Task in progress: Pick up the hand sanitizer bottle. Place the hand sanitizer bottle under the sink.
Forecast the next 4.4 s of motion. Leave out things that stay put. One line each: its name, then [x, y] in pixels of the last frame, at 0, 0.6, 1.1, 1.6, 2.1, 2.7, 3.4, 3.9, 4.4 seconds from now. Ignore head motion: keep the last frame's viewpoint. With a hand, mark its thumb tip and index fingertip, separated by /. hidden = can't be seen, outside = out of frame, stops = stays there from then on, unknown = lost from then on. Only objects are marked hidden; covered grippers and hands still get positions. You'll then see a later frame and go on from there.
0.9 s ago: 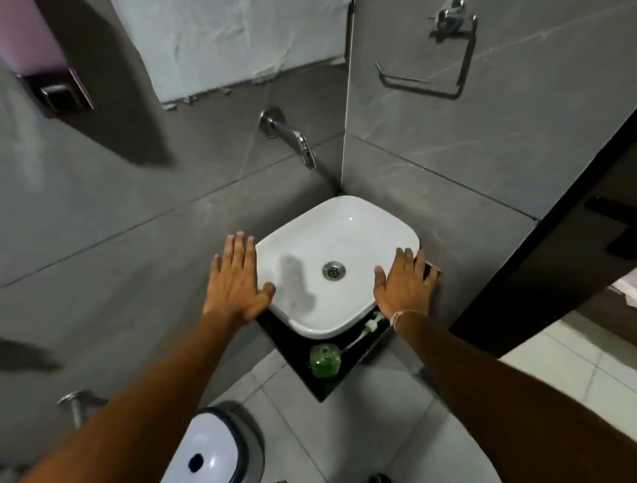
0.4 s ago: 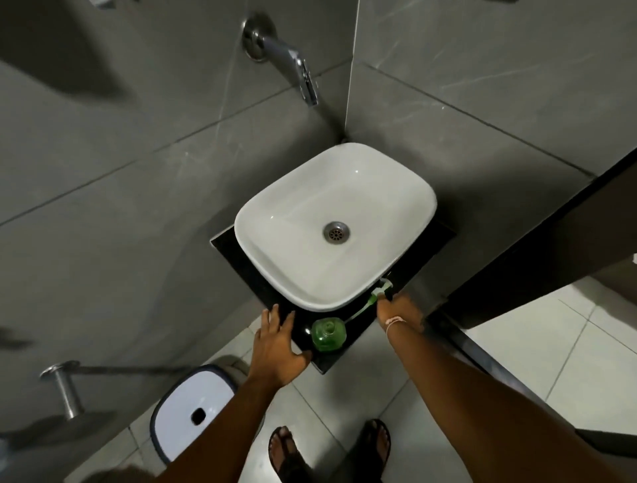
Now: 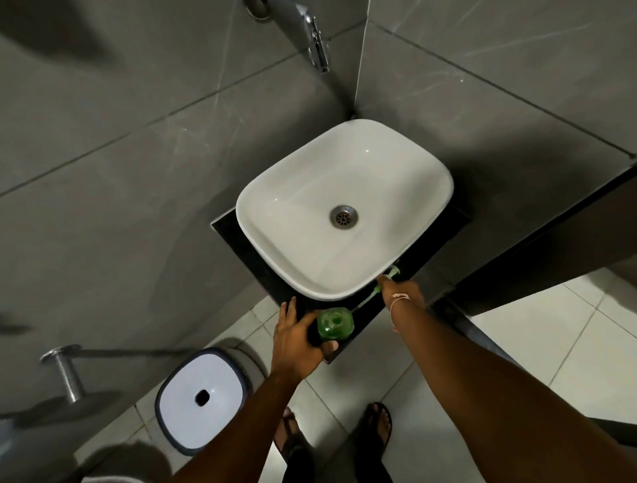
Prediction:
light green pump top with dip tube: [385, 280] [421, 278] [351, 300] [335, 306] [335, 319] stops
right hand: [379, 277]/[398, 292] [413, 279]/[423, 279] [343, 313]/[355, 294] [331, 320]/[342, 300] [332, 332]/[342, 311] [325, 329]/[344, 321] [316, 328]/[343, 318] [324, 332]/[339, 311] [323, 329]/[341, 318]

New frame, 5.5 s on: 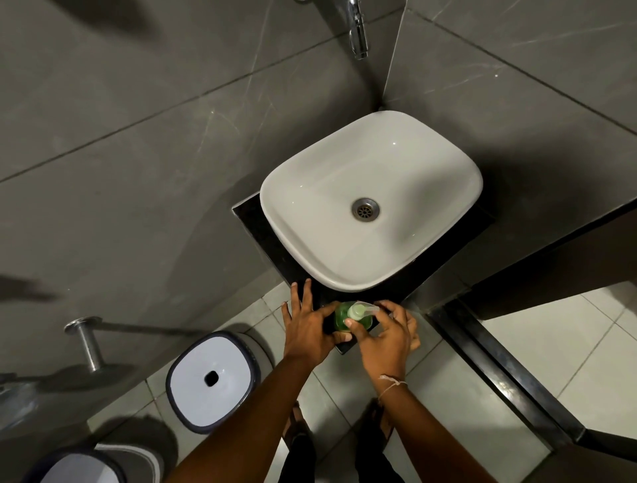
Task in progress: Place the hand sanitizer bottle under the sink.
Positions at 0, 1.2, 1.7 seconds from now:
right hand: [346, 322]/[363, 312] [346, 320]/[359, 304] [367, 311]/[361, 295]

